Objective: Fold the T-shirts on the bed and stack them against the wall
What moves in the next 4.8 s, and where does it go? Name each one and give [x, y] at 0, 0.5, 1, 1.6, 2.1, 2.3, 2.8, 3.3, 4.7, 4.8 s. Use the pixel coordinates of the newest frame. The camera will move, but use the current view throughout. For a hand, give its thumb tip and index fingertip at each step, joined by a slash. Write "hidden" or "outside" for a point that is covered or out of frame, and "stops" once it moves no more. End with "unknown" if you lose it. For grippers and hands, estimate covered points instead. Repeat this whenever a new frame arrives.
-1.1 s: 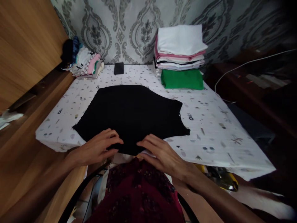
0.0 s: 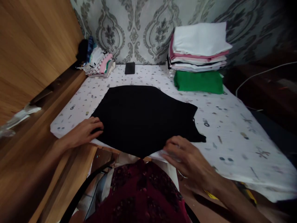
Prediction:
black sleeveless top: [142, 119] [143, 117] [143, 115] [142, 113] [144, 114] [145, 114] [146, 115] [143, 117] stops
left hand: [104, 130]/[103, 132] [88, 130]/[91, 129] [90, 121]/[92, 120] [108, 90]/[106, 94] [105, 87]/[105, 88] [110, 84]/[111, 83] [115, 88]/[117, 87] [105, 97]/[111, 96] [108, 90]/[112, 91] [108, 88]/[111, 88]
right hand: [164, 152]/[164, 154] [150, 154]/[143, 154] [150, 148]/[145, 149] [155, 99]/[154, 100] [143, 105]/[143, 107] [149, 91]/[145, 91] [154, 88]/[152, 86] [155, 106]/[149, 106] [151, 104]/[146, 106] [150, 104]/[146, 106]

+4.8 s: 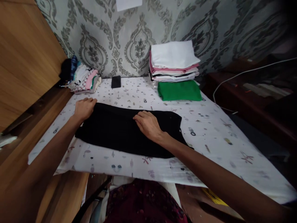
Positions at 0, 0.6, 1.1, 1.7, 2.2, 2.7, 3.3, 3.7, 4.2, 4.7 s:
black sleeveless top: [131, 131] [132, 129] [132, 132] [130, 129] [118, 128] [115, 132] [115, 130] [114, 128] [100, 125] [96, 126]
left hand: [92, 106]/[97, 106] [99, 129]/[101, 117] [125, 124]/[128, 113] [174, 118]/[180, 121] [125, 108]/[127, 104] [122, 118]/[127, 113] [127, 128]/[129, 120] [144, 159]/[152, 155] [82, 135]/[82, 133] [76, 133]/[74, 133]
right hand: [136, 119]/[133, 121] [128, 141]/[125, 131] [180, 144]/[180, 138] [188, 149]/[192, 151] [128, 137]/[126, 133] [128, 126]/[123, 123] [142, 118]/[141, 110] [141, 112]/[144, 112] [109, 95]/[108, 94] [93, 103]/[91, 102]

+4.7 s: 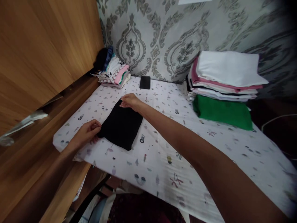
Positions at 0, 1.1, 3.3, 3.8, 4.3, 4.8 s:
black sleeveless top: [122, 125] [249, 115] hidden hidden hidden [237, 110]
black short-sleeved T-shirt: [101, 59] [101, 59] [106, 54] [113, 73] [133, 100] [148, 124]
left hand: [105, 128]/[100, 127] [225, 93]/[212, 88] [107, 64]/[103, 62] [125, 89]/[122, 91] [141, 121]/[132, 119] [155, 141]/[150, 144]
right hand: [122, 99]/[120, 98] [278, 107]/[287, 113] unknown

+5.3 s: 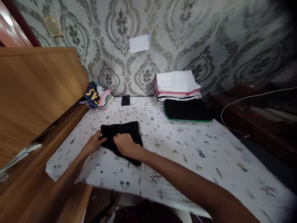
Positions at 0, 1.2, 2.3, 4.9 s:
black short-sleeved T-shirt: [123, 138] [173, 165] [127, 147] [135, 137]
left hand: [107, 137]/[104, 134] [168, 172]/[169, 172] [106, 142]/[96, 132] unknown
right hand: [118, 143]/[116, 143] [202, 173]/[200, 174] [140, 163]/[137, 155] [200, 173]/[193, 167]

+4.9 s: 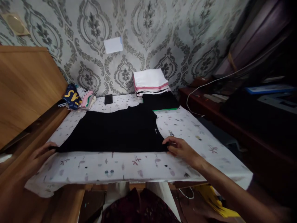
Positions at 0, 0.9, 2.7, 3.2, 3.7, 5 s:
black short-sleeved T-shirt: [118, 130] [115, 130] [117, 137] [117, 137] [117, 137] [117, 143]
right hand: [168, 146]/[164, 143] [147, 139]/[141, 131] unknown

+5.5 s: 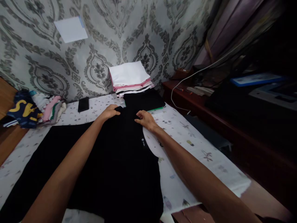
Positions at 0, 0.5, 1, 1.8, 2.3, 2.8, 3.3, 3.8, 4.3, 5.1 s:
black short-sleeved T-shirt: [97, 164] [92, 168] [106, 158] [107, 157] [107, 161] [109, 160] [106, 159] [102, 161] [105, 160] [97, 161]
left hand: [121, 114]/[121, 112] [115, 140]/[119, 140] [79, 134]/[84, 127] [74, 131]/[73, 124] [78, 131]/[77, 122] [65, 130]/[71, 128] [55, 135]/[66, 128] [42, 143]/[52, 139] [68, 135]/[68, 130] [56, 157]/[57, 145]
right hand: [136, 120]/[136, 116] [140, 120]/[134, 119] [126, 138]/[119, 131] [123, 129]/[121, 130] [121, 130]/[120, 130] [123, 132]/[121, 131] [124, 137]/[120, 136] [128, 148]/[122, 149] [123, 130]/[125, 122] [141, 163]/[134, 143]

